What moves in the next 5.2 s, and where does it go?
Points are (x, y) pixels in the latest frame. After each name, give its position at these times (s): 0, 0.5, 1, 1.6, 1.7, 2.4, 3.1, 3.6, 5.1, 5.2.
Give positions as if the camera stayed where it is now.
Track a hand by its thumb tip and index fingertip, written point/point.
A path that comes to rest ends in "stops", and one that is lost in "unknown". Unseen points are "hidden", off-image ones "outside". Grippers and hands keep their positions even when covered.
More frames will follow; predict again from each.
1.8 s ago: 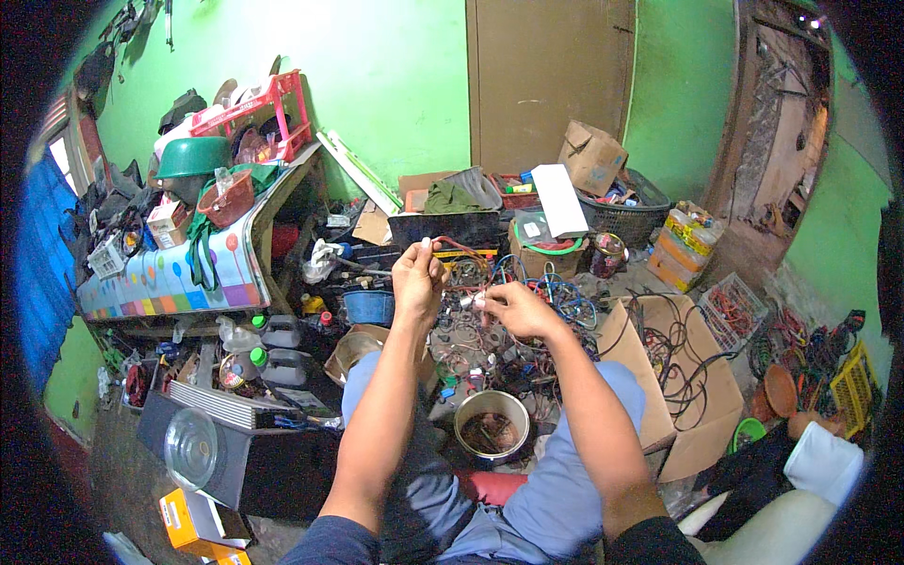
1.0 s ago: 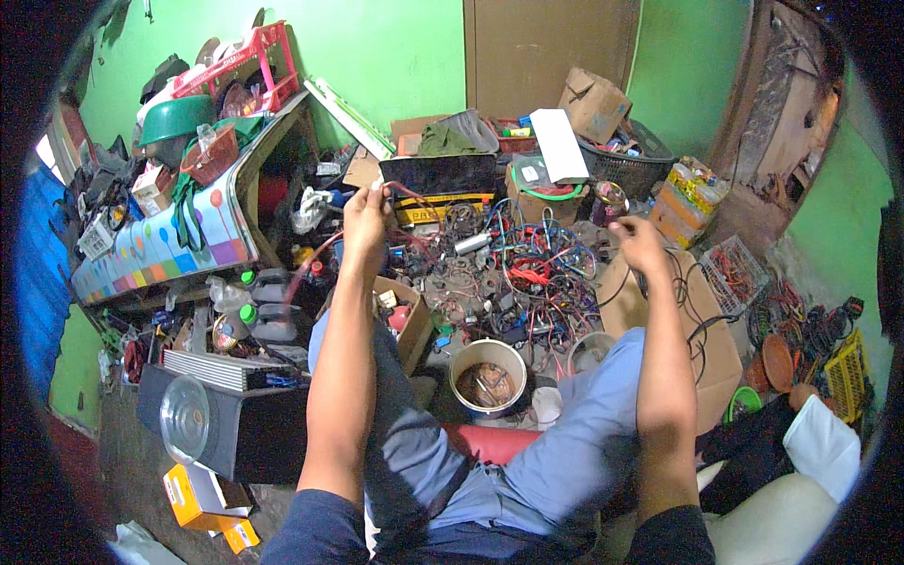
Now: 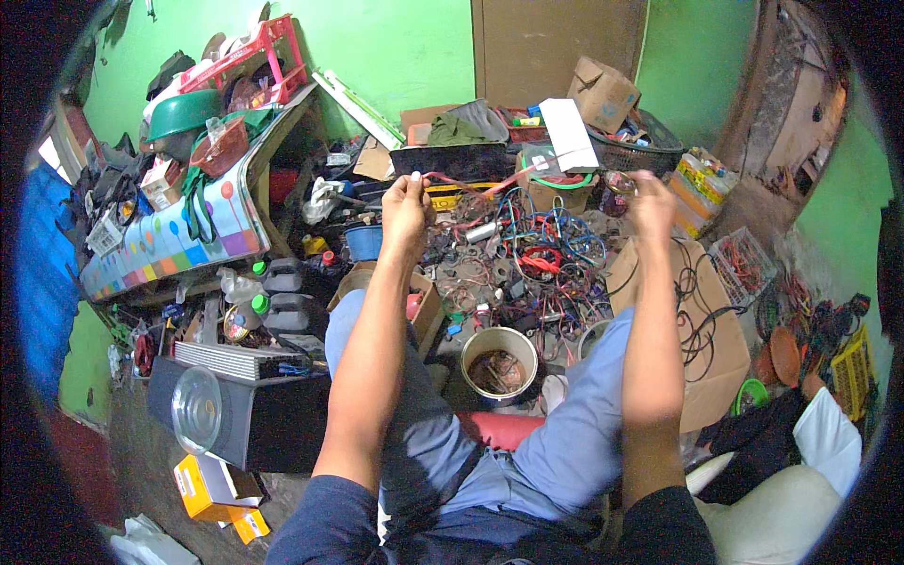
red and white wire: (487, 194) (509, 225) (513, 207) (518, 209) (514, 209) (499, 214) (511, 205) (508, 208) (510, 198) (514, 198)
left hand: (416, 172)/(426, 186) (462, 183)/(466, 200) (484, 201)/(494, 213) (496, 211)/(499, 215) (494, 209)/(496, 212) (481, 199)/(481, 202) (489, 202)/(494, 202) (482, 200)/(487, 200) (457, 178)/(477, 188) (455, 176)/(476, 188)
right hand: (643, 178)/(629, 181) (556, 223)/(553, 214) (537, 210)/(535, 208) (544, 207)/(547, 200) (537, 214)/(539, 207) (507, 234)/(512, 223) (527, 214)/(527, 212) (519, 225)/(523, 221) (576, 183)/(566, 193) (587, 181)/(573, 187)

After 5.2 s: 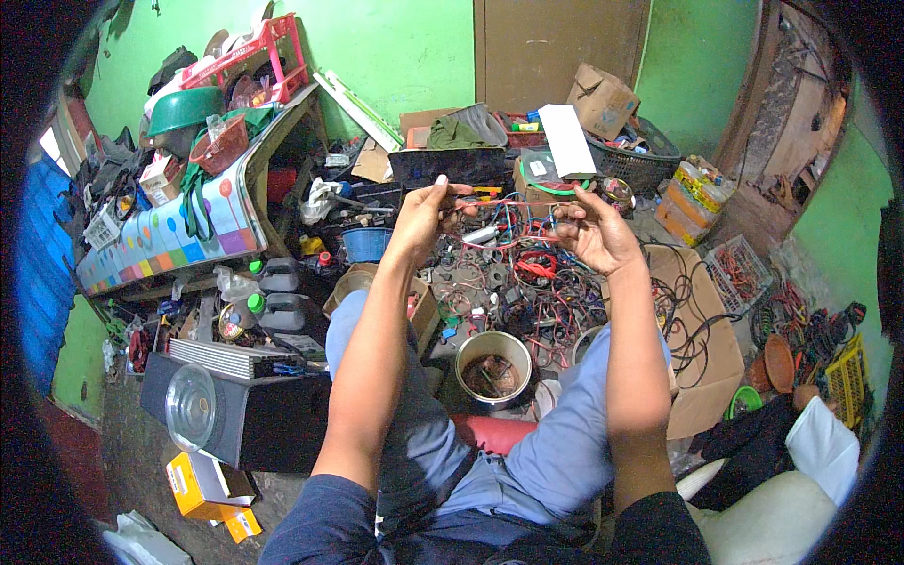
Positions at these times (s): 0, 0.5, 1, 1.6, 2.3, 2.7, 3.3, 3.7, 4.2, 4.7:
red and white wire: (508, 203) (515, 215) (520, 218) (515, 213) (491, 219) (496, 219) (502, 194) (490, 214) (498, 225) (503, 231)
left hand: (450, 181)/(471, 193) (463, 202)/(459, 199) (459, 193)/(456, 193) (455, 190)/(455, 196) (453, 192)/(455, 200) (465, 194)/(465, 204) (412, 176)/(420, 189) (442, 188)/(448, 203) (461, 194)/(462, 206) (459, 194)/(462, 204)
right hand: (582, 187)/(567, 193) (618, 181)/(603, 196) (617, 189)/(601, 196) (583, 194)/(594, 174) (482, 256)/(491, 266) (501, 243)/(499, 257) (658, 188)/(651, 201) (571, 213)/(566, 200) (492, 244)/(500, 251) (502, 244)/(496, 259)

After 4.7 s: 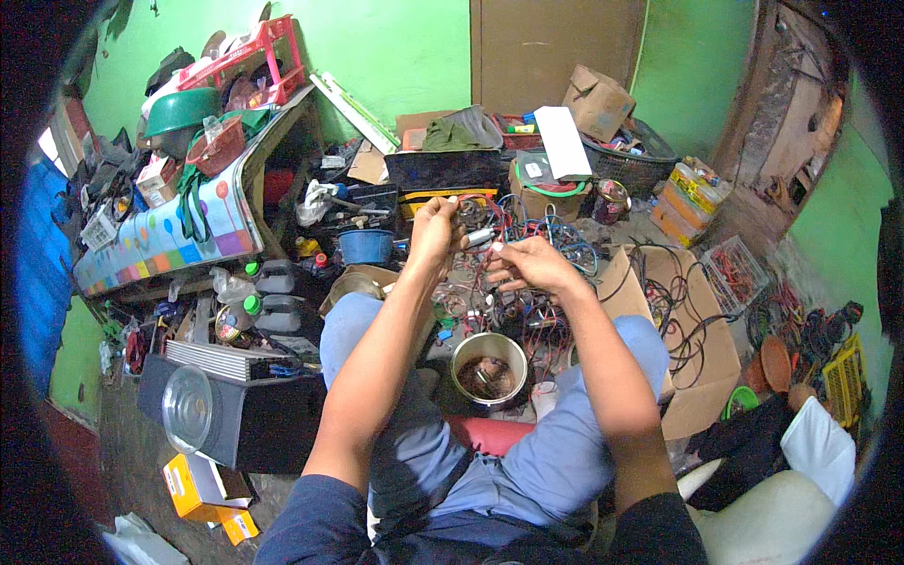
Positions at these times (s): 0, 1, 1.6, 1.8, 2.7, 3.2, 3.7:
red and white wire: (499, 233) (496, 206) (480, 218) (482, 218) (489, 222) (490, 223) (490, 237)
left hand: (454, 196)/(458, 206) (362, 175)/(372, 181) (438, 185)/(446, 196) (441, 187)/(447, 198) (446, 190)/(451, 202) (436, 188)/(438, 199) (436, 190)/(440, 198)
right hand: (498, 245)/(492, 261) (696, 215)/(687, 210) (495, 239)/(490, 238) (475, 256)/(469, 248) (497, 247)/(501, 239) (506, 237)/(497, 228) (487, 257)/(489, 259)

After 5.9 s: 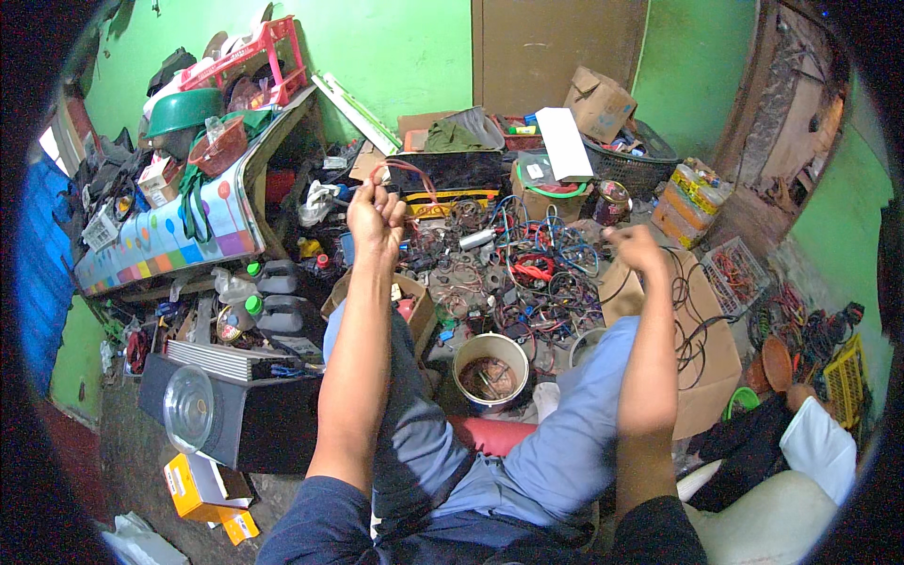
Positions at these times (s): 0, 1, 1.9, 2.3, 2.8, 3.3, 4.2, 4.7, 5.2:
red and white wire: (441, 212) (509, 203) (470, 198) (440, 223) (486, 224) (497, 203) (475, 207) (452, 212) (489, 221)
left hand: (365, 178)/(379, 178) (355, 179)/(365, 180) (373, 178)/(384, 182) (355, 180)/(366, 180) (437, 185)/(447, 192) (348, 179)/(358, 180) (396, 179)/(408, 182) (353, 180)/(364, 181) (436, 191)/(449, 196)
right hand: (610, 229)/(612, 234) (688, 217)/(683, 207) (558, 203)/(556, 203) (649, 207)/(650, 200) (499, 246)/(504, 241) (687, 210)/(679, 209) (543, 208)/(535, 212) (649, 215)/(651, 197) (500, 248)/(501, 242)

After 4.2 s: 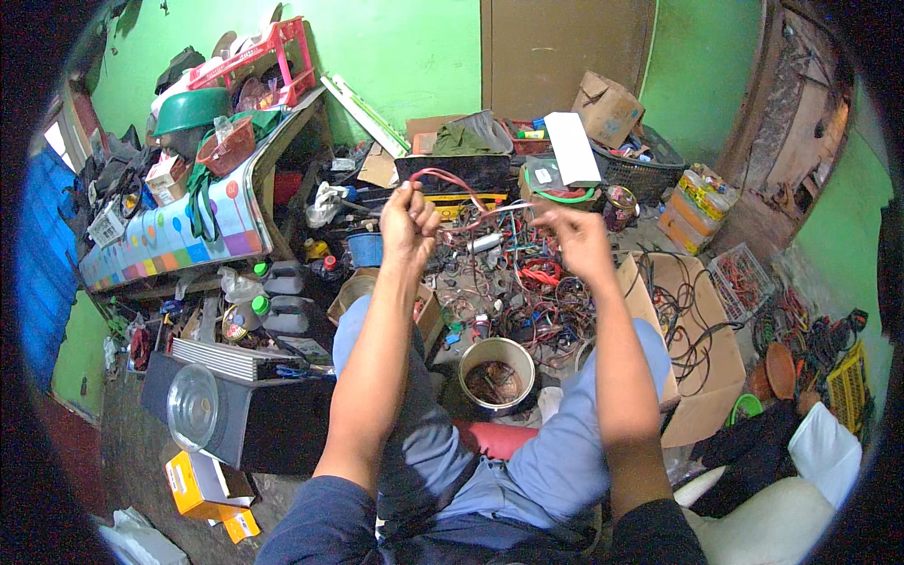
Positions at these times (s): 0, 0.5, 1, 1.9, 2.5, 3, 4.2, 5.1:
red and white wire: (484, 212) (462, 216) (499, 226) (474, 215) (489, 224) (504, 214) (510, 223) (515, 238)
left hand: (406, 182)/(418, 185) (363, 183)/(374, 184) (446, 195)/(459, 200) (407, 186)/(420, 187) (425, 195)/(437, 198) (405, 192)/(419, 193) (454, 204)/(457, 214) (496, 219)/(497, 210)
right hand: (552, 213)/(544, 218) (656, 221)/(659, 204) (509, 253)/(509, 246) (552, 236)/(542, 224) (558, 216)/(546, 230) (663, 210)/(656, 207) (536, 238)/(536, 242) (535, 246)/(533, 248)

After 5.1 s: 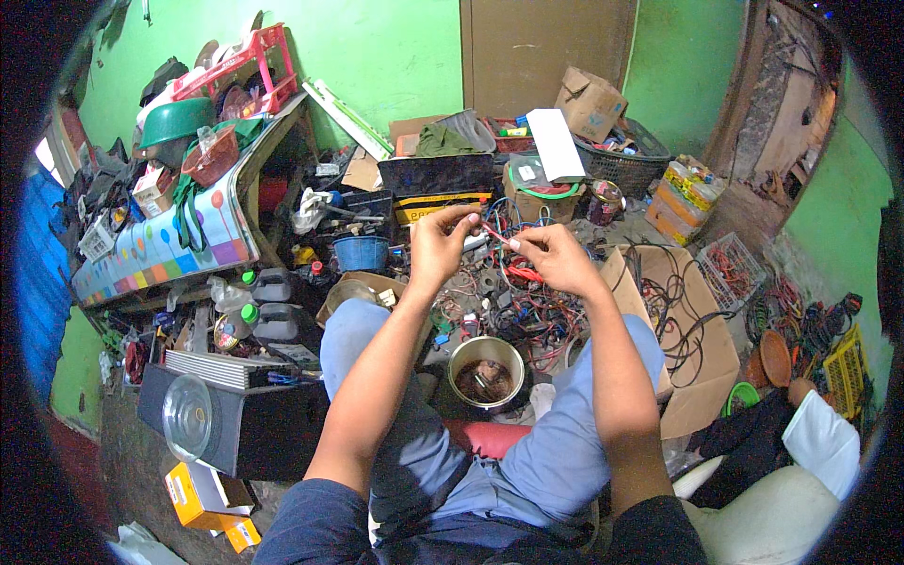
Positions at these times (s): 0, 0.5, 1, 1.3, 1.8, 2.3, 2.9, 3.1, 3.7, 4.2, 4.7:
red and white wire: (496, 236) (509, 233) (514, 234) (514, 235) (508, 248) (495, 230) (501, 233) (501, 233) (495, 238) (495, 230) (505, 227)
left hand: (476, 217)/(477, 209) (484, 240)/(491, 230) (496, 247)/(500, 236) (497, 246)/(500, 237) (492, 231)/(493, 230) (483, 223)/(483, 223) (487, 222)/(489, 221) (487, 225)/(490, 224) (485, 225)/(489, 223) (443, 192)/(469, 209) (467, 218)/(466, 218)
right hand: (517, 243)/(514, 245) (534, 233)/(535, 228) (535, 228)/(535, 221) (537, 225)/(536, 219) (510, 242)/(512, 241) (514, 227)/(505, 234) (513, 232)/(510, 237) (515, 233)/(514, 233) (506, 240)/(508, 236) (534, 219)/(530, 216) (591, 200)/(574, 205)

